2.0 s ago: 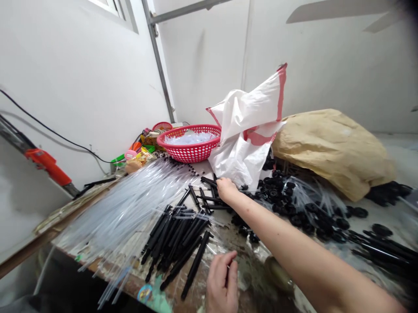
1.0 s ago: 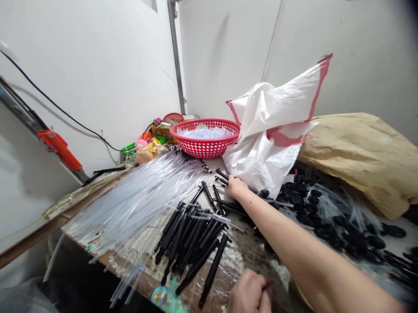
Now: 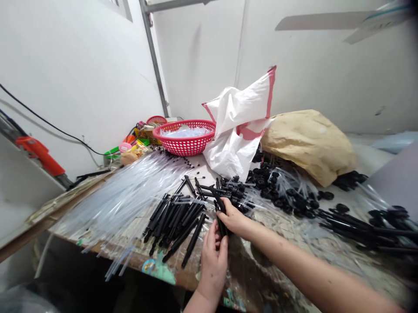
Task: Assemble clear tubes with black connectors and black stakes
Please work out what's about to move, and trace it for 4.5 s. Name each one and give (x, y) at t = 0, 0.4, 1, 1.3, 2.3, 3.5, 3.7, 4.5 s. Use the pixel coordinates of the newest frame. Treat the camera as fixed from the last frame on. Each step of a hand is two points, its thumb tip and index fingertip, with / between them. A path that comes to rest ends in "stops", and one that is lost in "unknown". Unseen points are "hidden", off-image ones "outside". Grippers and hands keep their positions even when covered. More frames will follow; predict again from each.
black stake: hidden hidden (284, 300) (266, 291) (235, 239) (230, 237) (231, 239) (253, 288)
short clear tube: hidden hidden hidden hidden hidden (273, 238) (274, 240) (277, 269)
left hand: (223, 238)/(217, 222) (222, 238)/(219, 222) (225, 244)/(230, 238) (233, 253)/(240, 251) (235, 250)/(232, 232) (231, 245)/(230, 231) (233, 246)/(235, 237) (255, 283)/(248, 255)
right hand: (218, 213)/(216, 201) (224, 208)/(222, 198) outside/(271, 297) (288, 310)/(266, 290) (310, 244)/(311, 246) (282, 238)/(281, 246) (282, 239)/(281, 247) (293, 278)/(282, 271)

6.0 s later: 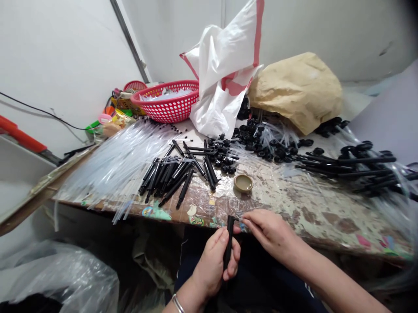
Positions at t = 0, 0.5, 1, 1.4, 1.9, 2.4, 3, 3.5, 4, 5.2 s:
black stake: (229, 241) (231, 245) (229, 243) (230, 242) (229, 243) (198, 215) (154, 177) (161, 174) stops
short clear tube: (240, 220) (238, 222) (232, 219) (231, 219) (229, 220) (208, 194) hidden hidden hidden hidden
round black connector: hidden hidden hidden hidden hidden hidden hidden (271, 145) (233, 182) (217, 192)
left hand: (228, 228)/(239, 231) (227, 229)/(236, 236) (220, 227)/(232, 234) (220, 226)/(230, 236) (218, 226)/(231, 237) (196, 221)/(200, 215) (164, 169)/(153, 160) (217, 191)/(217, 185) (214, 191)/(214, 182) (214, 188)/(217, 186)
right hand: (246, 220)/(242, 224) (242, 221)/(246, 231) (234, 221)/(242, 230) (233, 222)/(239, 228) (231, 222)/(235, 228) (218, 196)/(215, 185) (272, 176)/(268, 182) (266, 154)/(267, 154) (235, 186)/(232, 180) (288, 135)/(288, 138)

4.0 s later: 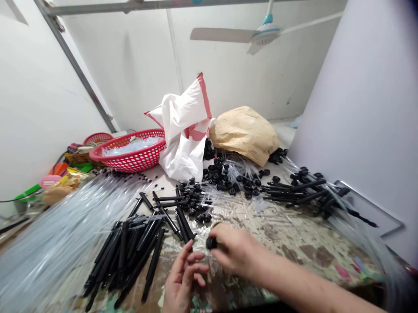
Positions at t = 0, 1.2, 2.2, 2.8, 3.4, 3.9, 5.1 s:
round black connector: (211, 243) (196, 262) (186, 265) (187, 272) (190, 278) (190, 273) (191, 271)
short clear tube: hidden (256, 174) (268, 234) (194, 290) (189, 297) (225, 237) (227, 237)
left hand: (191, 263)/(192, 245) (191, 259)/(195, 250) (180, 263)/(188, 250) (182, 266)/(194, 260) (186, 268)/(198, 262) (184, 268)/(193, 258) (186, 270)/(193, 258)
right hand: (214, 249)/(209, 239) (252, 173)/(253, 174) (268, 235)/(270, 238) (198, 296)/(189, 277) (198, 292)/(192, 282) (231, 238)/(227, 236) (233, 229)/(236, 236)

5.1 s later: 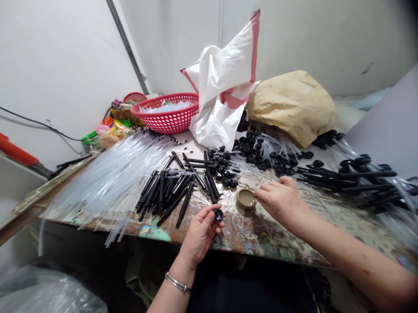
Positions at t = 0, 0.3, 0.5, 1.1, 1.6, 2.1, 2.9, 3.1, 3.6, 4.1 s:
round black connector: (218, 215) (218, 216) (218, 218) (218, 220) (216, 216) (218, 217) (216, 218) (223, 172) hidden hidden
short clear tube: (252, 199) (255, 197) (253, 200) (229, 221) (228, 216) (226, 213) (218, 210) (231, 172) hidden hidden
left hand: (215, 212)/(219, 206) (217, 215)/(219, 208) (217, 216)/(220, 210) (215, 219)/(221, 211) (212, 214)/(219, 208) (213, 213)/(221, 211) (210, 209)/(220, 210) (208, 207)/(218, 204) (215, 212)/(221, 212) (215, 214)/(222, 217)
right hand: (260, 194)/(261, 200) (259, 194)/(259, 197) (260, 202)/(260, 202) (238, 227)/(235, 222) (237, 220)/(232, 217) (230, 213)/(228, 215) (223, 211)/(221, 216) (233, 176)/(225, 175) (215, 174)/(213, 175) (208, 193)/(208, 190)

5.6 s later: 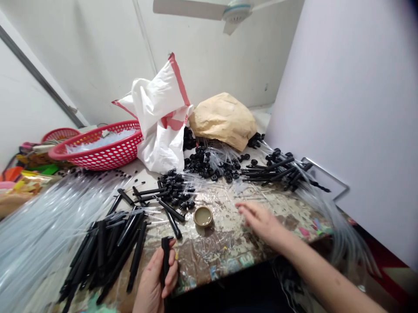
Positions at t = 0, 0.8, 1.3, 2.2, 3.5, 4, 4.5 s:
black stake: (165, 261) (169, 263) (171, 268) (164, 273) (167, 272) (91, 241) (99, 249)
short clear tube: hidden (237, 192) (207, 217) (179, 235) (175, 242) (106, 220) (112, 224)
left hand: (166, 249)/(174, 242) (168, 248)/(178, 242) (172, 255)/(181, 246) (160, 256)/(171, 244) (160, 260)/(170, 246) (83, 237)/(86, 227) (106, 239)/(92, 223)
right hand: (241, 208)/(233, 207) (240, 193)/(236, 194) (211, 211)/(213, 217) (184, 237)/(180, 239) (179, 240)/(176, 239) (179, 226)/(180, 232) (177, 213)/(180, 215)

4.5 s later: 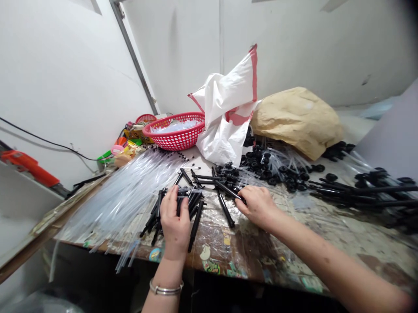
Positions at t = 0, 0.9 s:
black stake: (229, 191) (231, 233)
left hand: (187, 200)/(179, 185) (238, 228)/(231, 213)
right hand: (237, 200)/(239, 203) (284, 191)/(280, 190)

